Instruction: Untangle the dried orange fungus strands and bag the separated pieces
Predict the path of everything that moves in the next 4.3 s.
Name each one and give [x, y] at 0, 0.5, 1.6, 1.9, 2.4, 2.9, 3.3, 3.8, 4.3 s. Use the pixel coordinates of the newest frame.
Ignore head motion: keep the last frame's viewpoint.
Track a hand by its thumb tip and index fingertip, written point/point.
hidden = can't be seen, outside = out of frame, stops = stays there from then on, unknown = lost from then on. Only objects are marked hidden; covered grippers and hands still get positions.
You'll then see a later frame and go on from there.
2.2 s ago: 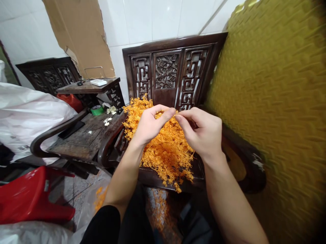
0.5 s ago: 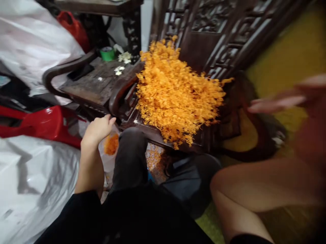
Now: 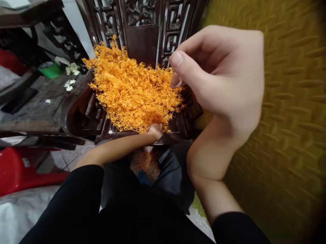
tangled heap of orange fungus strands: [135, 91] [131, 87] [119, 83] [114, 83] [124, 89] [127, 90] stops
small orange fungus scrap: hidden hidden hidden hidden [152, 139] [150, 136] [140, 133] [113, 125] [78, 168]
left hand: [160, 138]/[164, 133] [152, 91]/[155, 89] [146, 106]/[149, 88] [147, 107]/[151, 87] [133, 91]/[134, 82] [136, 95]/[138, 88] [139, 108]/[143, 97] [117, 128]/[120, 124] [85, 163]/[88, 164]
right hand: [172, 57]/[171, 68] [166, 70]/[167, 66] [169, 45]/[166, 49] [201, 15]/[199, 14] [166, 68]/[176, 54] [155, 140]/[152, 137] [147, 142]/[145, 142] [116, 132]/[115, 128] [122, 137]/[120, 124]

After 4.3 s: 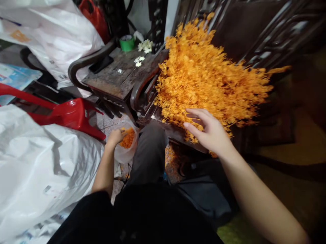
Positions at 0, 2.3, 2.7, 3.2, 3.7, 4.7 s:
tangled heap of orange fungus strands: [209, 81] [308, 64] [300, 74] stops
left hand: [128, 131]/[129, 133] [222, 74]/[228, 51] [191, 87]/[188, 75] [194, 87]/[193, 74] outside [314, 27]/[296, 30]
right hand: [184, 123]/[185, 110] outside unknown

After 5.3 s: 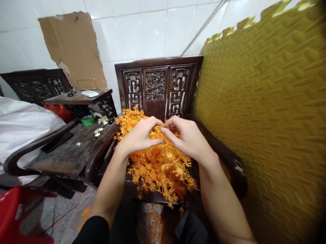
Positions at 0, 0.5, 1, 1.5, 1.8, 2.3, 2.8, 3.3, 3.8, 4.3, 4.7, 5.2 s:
long branching orange fungus sprig: [170, 146] [167, 140] [169, 142] [165, 141] [173, 150] [171, 139] [172, 141] [168, 139] [168, 140] [166, 140] [176, 141] [172, 146]
handful of orange fungus pieces: hidden hidden hidden hidden [137, 112] [139, 117] hidden hidden hidden [148, 122] [137, 115] hidden
left hand: [165, 139]/[163, 129] [160, 130]/[165, 125] [165, 133]/[171, 126] [157, 125]/[163, 124] [143, 113]/[141, 113] [140, 123]/[137, 116] [174, 138]/[165, 114] [171, 145]/[171, 128] [167, 123]/[162, 127] [157, 114]/[152, 120] [138, 109]/[131, 110] [164, 126]/[164, 121]
right hand: [163, 129]/[165, 130] [167, 129]/[166, 130] [168, 130]/[166, 134] [166, 131]/[168, 136] [174, 129]/[176, 136] [179, 118]/[179, 116] [168, 127]/[167, 128] [168, 136]/[165, 139] [166, 130]/[163, 126] [162, 131]/[164, 140] [179, 120]/[177, 125] [163, 136]/[171, 135]

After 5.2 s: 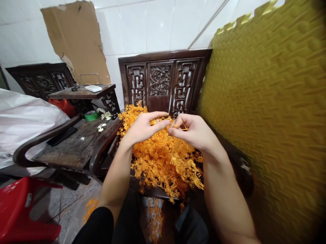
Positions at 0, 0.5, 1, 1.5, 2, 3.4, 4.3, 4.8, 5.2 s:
long branching orange fungus sprig: [177, 142] [179, 140] [176, 135] [174, 135] [172, 133] [170, 137] [186, 134] [195, 127] [185, 117]
left hand: [169, 122]/[169, 117] [174, 126]/[172, 118] [172, 128]/[170, 120] [171, 132]/[171, 119] [170, 119]/[165, 119] [169, 108]/[162, 119] [177, 114]/[178, 119] [187, 137]/[183, 135] [173, 118]/[168, 126]
right hand: [168, 132]/[177, 131] [176, 122]/[182, 123] [177, 126]/[168, 117] [175, 130]/[167, 105] [166, 125]/[164, 121] [166, 123]/[166, 121] [206, 98]/[196, 99] [216, 108]/[199, 91] [180, 112]/[182, 102]

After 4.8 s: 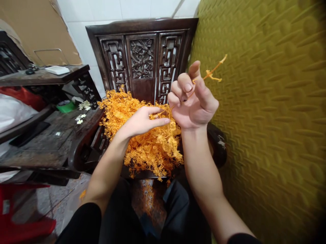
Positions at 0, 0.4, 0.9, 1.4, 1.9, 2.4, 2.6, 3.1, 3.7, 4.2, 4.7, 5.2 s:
long branching orange fungus sprig: [176, 108] [166, 99] [161, 100] [166, 95] [179, 93] [176, 92] [171, 90] [158, 123] [162, 113] [159, 124] [170, 112] [159, 123]
handful of orange fungus pieces: [139, 105] [138, 105] [133, 105] [130, 102] hidden hidden hidden hidden hidden hidden [125, 103] hidden
left hand: [170, 121]/[166, 119] [154, 102]/[149, 111] [145, 103]/[145, 106] [148, 101]/[147, 97] [171, 115]/[157, 105] [167, 110]/[159, 108] [157, 115]/[150, 123] [151, 124]/[146, 130] [147, 107]/[143, 115] [151, 111]/[142, 120] [135, 94]/[141, 92] [157, 113]/[155, 98]
right hand: [197, 83]/[180, 65] [159, 93]/[162, 82] [154, 100]/[155, 101] [160, 93]/[166, 88] [178, 83]/[182, 83] [176, 83]/[180, 87] [166, 87]/[174, 88] [160, 119]/[162, 107] [151, 111]/[150, 101] [149, 101]/[154, 108] [165, 93]/[166, 98] [147, 101]/[148, 106]

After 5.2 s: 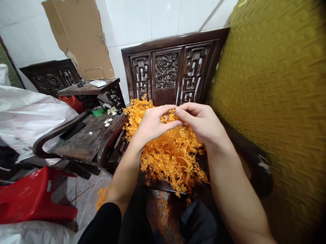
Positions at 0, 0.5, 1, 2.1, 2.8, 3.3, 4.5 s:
long branching orange fungus sprig: [183, 132] [186, 132] [171, 129] [189, 132] [183, 131] [178, 128] [190, 127]
left hand: [182, 123]/[180, 108] [173, 118]/[166, 128] [171, 116]/[161, 127] [164, 102]/[163, 113] [167, 100]/[168, 110] [177, 111]/[171, 101] [158, 104]/[158, 109]
right hand: [174, 111]/[174, 115] [174, 107]/[179, 114] [171, 106]/[175, 113] [179, 100]/[179, 106] [173, 111]/[178, 102] [171, 109]/[174, 103] [185, 98]/[192, 99]

